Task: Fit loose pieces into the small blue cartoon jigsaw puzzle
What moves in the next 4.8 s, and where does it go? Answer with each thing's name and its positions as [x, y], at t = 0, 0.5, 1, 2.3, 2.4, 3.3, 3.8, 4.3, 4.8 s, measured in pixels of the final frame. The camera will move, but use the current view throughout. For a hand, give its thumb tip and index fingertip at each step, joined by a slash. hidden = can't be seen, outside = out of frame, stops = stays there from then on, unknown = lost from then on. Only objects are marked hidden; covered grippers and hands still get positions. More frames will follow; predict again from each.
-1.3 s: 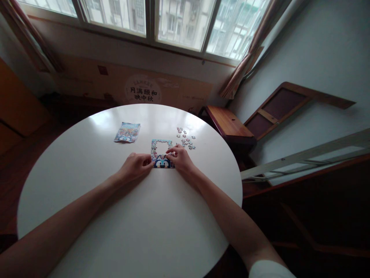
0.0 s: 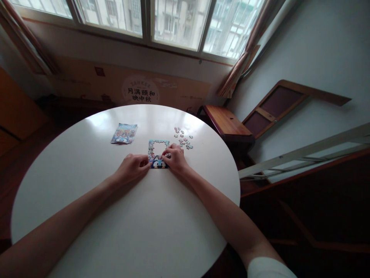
right hand: [162, 156]/[161, 156] [201, 142]/[199, 140] [198, 145]/[196, 144] [198, 145]/[196, 144] [198, 145]/[196, 144] [190, 141]/[190, 141] [185, 140]/[186, 139] [190, 136]/[190, 135] [187, 140]/[188, 139]

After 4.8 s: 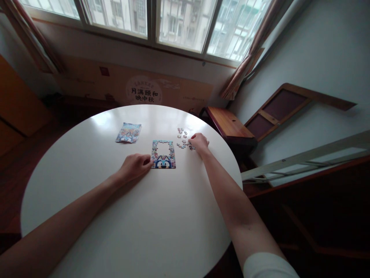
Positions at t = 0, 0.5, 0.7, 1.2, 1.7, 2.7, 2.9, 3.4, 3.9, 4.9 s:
small jigsaw piece: [190, 140] [189, 138] [186, 136] [176, 151] [175, 152] [175, 152] [176, 152] [176, 151] [162, 150] [159, 153]
right hand: [190, 141]/[191, 140] [190, 140]/[190, 138] [185, 138]/[185, 136] [176, 152]/[176, 149] [176, 152]/[174, 150] [177, 153]/[174, 151] [177, 152]/[174, 150] [176, 151]/[175, 150] [162, 150]/[160, 149] [160, 153]/[158, 152]

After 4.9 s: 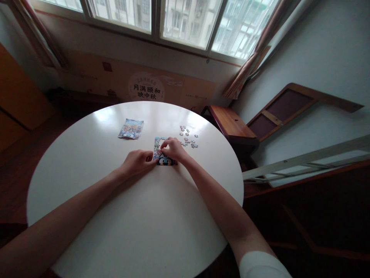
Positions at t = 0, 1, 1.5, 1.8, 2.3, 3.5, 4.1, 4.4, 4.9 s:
right hand: [162, 149]/[160, 149] [181, 151]/[179, 152] [181, 152]/[179, 152] [181, 153]/[179, 152] [206, 144]/[204, 141] [202, 146]/[201, 144] [202, 145]/[201, 144] [202, 146]/[201, 144] [199, 145]/[196, 142]

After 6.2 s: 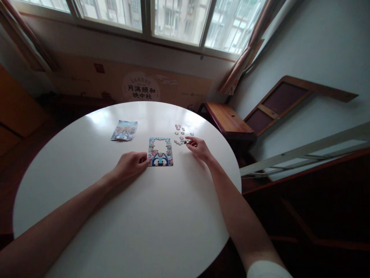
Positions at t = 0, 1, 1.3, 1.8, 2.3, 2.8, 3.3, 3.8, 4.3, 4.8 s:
small dark jigsaw piece: [186, 142] [177, 146] [176, 144] [178, 143] [176, 145] stops
right hand: [187, 146]/[184, 142] [177, 145]/[179, 144] [179, 144]/[180, 143] [179, 142]/[181, 143] [177, 144]/[181, 144] stops

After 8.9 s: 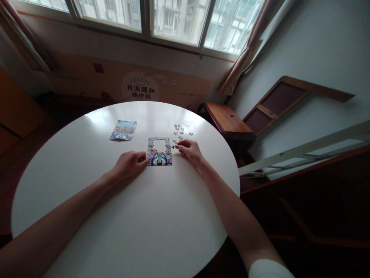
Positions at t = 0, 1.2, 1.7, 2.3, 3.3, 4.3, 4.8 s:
small dark jigsaw piece: [174, 147] [174, 147] [174, 147] [174, 147] [161, 150] stops
left hand: [149, 159]/[141, 164] [148, 159]/[142, 164] [148, 159]/[142, 164] [148, 159]/[142, 165] [151, 161]/[152, 157] stops
right hand: [176, 146]/[177, 145] [176, 147]/[177, 146] [176, 146]/[177, 146] [176, 146]/[177, 145] [166, 150]/[162, 150] [165, 151]/[160, 151] [164, 152]/[159, 152]

